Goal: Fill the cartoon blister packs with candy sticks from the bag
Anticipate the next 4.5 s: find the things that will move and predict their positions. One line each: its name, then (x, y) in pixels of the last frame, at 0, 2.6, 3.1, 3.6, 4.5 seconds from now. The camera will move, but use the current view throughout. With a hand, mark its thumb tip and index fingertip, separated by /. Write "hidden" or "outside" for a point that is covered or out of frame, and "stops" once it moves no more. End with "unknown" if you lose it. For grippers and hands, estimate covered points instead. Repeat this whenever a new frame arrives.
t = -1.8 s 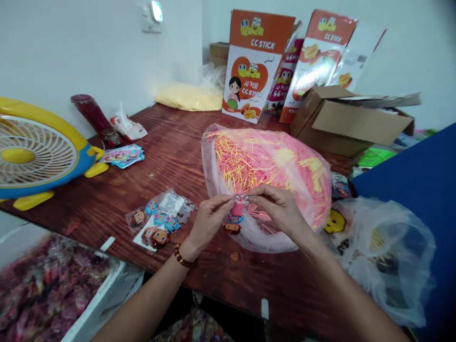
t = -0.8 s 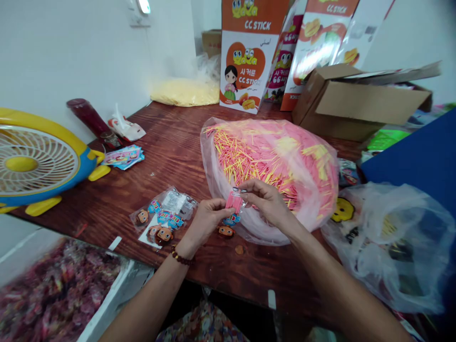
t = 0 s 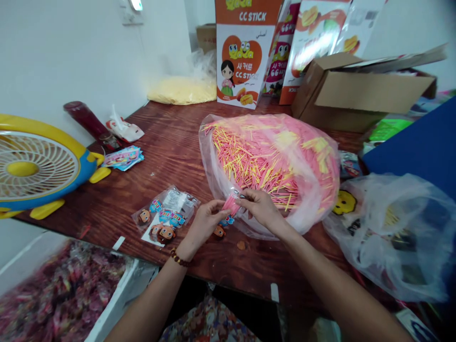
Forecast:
clear cartoon candy pack: (227, 214) (212, 231) stops
clear cartoon candy pack: (149, 212) hidden (149, 205) (189, 217) (245, 229)
bunch of pink and yellow candy sticks: hidden hidden hidden (276, 199) (262, 197)
right hand: (236, 199)/(239, 205) (283, 198)/(279, 199) (273, 191)/(275, 192) (274, 195)/(271, 193) (257, 202)/(259, 206)

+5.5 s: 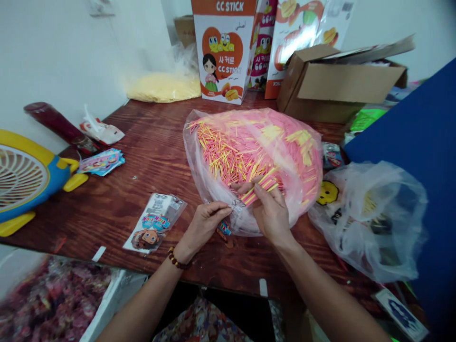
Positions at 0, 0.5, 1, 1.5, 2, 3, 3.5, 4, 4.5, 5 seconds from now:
clear cartoon candy pack: (228, 222) (232, 214) (223, 208) (217, 206) (211, 206) (209, 211) (207, 216) (206, 216) (195, 226) (199, 232)
bunch of pink and yellow candy sticks: (256, 190) (240, 200) (231, 195) (224, 191) (217, 196) (215, 202) (211, 202) (212, 204) (203, 214) (206, 218)
left hand: (233, 210)/(232, 217) (237, 202)/(238, 203) (229, 195)/(229, 195) (219, 191)/(224, 191) (210, 190)/(216, 191) (215, 214)/(215, 210) (215, 215)/(217, 207) (213, 214)/(215, 214) (197, 224)/(198, 221) (155, 206)/(146, 202)
right hand: (254, 185)/(249, 184) (244, 181)/(233, 186) (238, 182)/(239, 185) (238, 171)/(234, 174) (226, 184)/(232, 183) (218, 196)/(222, 199) (218, 193)/(227, 201) (218, 194)/(222, 201) (210, 202)/(217, 209) (229, 199)/(229, 200)

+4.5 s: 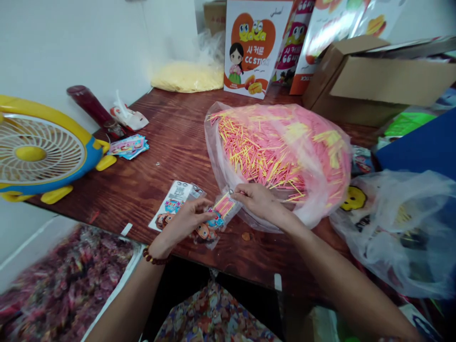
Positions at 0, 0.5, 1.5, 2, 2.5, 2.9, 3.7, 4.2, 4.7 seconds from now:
clear cartoon candy pack: (180, 206) (182, 207) (193, 205) (208, 207) (214, 211) (216, 214) (216, 220) (218, 220) (230, 217)
left hand: (219, 214)/(219, 211) (177, 193)/(169, 187) (197, 192)/(194, 189) (217, 190)/(210, 190) (223, 193)/(220, 196) (226, 195)/(221, 197) (223, 201)/(220, 200) (225, 202)/(222, 201) (238, 202)/(236, 205)
right hand: (232, 194)/(238, 202) (250, 193)/(249, 195) (306, 180)/(303, 180) (305, 182)/(303, 179) (299, 173)/(295, 171) (297, 173)/(294, 171) (280, 176)/(288, 180) (274, 189)/(273, 186) (278, 183)/(276, 185)

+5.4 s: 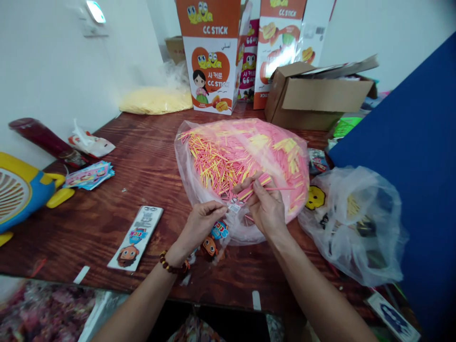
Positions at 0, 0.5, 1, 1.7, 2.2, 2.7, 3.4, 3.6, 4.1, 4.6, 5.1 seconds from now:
clear cartoon candy pack: (218, 230) (227, 221) (231, 215) (220, 214) (198, 202) (189, 210) (189, 231) (200, 242) (199, 235) (161, 238) (187, 247)
bunch of pink and yellow candy sticks: (253, 187) (239, 203) (239, 201) (230, 199) (211, 191) (203, 192) (200, 208) (207, 214) (202, 214) (171, 222) (195, 231)
left hand: (228, 209)/(230, 215) (235, 205)/(235, 206) (235, 197)/(237, 197) (223, 197)/(229, 195) (198, 188)/(201, 183) (193, 201)/(198, 196) (198, 226)/(194, 228) (207, 232)/(205, 233) (207, 236)/(204, 227) (173, 239)/(172, 235) (187, 241)/(182, 223)
right hand: (253, 179)/(251, 178) (244, 186)/(235, 184) (243, 183)/(233, 181) (239, 172)/(229, 174) (226, 181)/(224, 181) (201, 194)/(208, 204) (196, 219)/(208, 223) (206, 223)/(215, 227) (206, 214)/(210, 218) (203, 205)/(206, 211) (231, 191)/(232, 201)

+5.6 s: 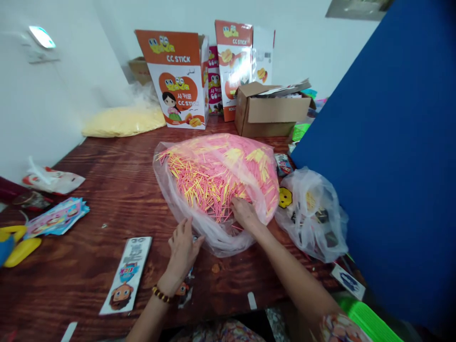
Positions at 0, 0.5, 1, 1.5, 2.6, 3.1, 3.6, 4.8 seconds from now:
left hand: (199, 233)/(192, 218) (198, 222)/(188, 208) (207, 204)/(208, 197) (206, 203)/(204, 189) (188, 206)/(192, 202) (169, 249)/(172, 242) (176, 253)/(171, 247) (120, 254)/(122, 254)
right hand: (233, 205)/(231, 206) (230, 202)/(228, 205) (225, 205)/(225, 205) (217, 212)/(219, 207) (212, 208)/(210, 203) (210, 208)/(209, 208) (211, 206)/(213, 210) (217, 201)/(215, 202)

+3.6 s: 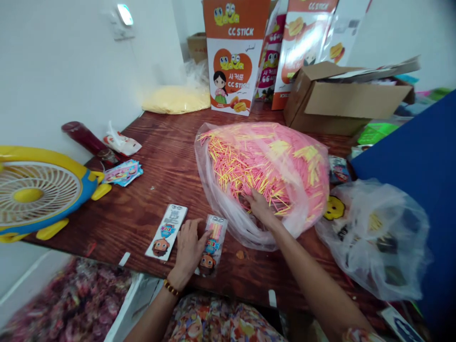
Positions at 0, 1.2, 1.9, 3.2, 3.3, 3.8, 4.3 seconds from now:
clear cartoon candy pack: (166, 232) (165, 230) (159, 228) (241, 228) (242, 228) (216, 231) (214, 235)
left hand: (208, 229)/(204, 222) (164, 214)/(164, 215) (158, 213)/(158, 211) (253, 214)/(254, 218) (254, 216)/(255, 219) (224, 214)/(220, 216) (220, 216)/(218, 220)
right hand: (246, 195)/(248, 199) (255, 191)/(253, 192) (257, 198)/(254, 199) (259, 199)/(255, 198) (261, 195)/(257, 196) (257, 200)/(255, 203) (248, 199)/(243, 199)

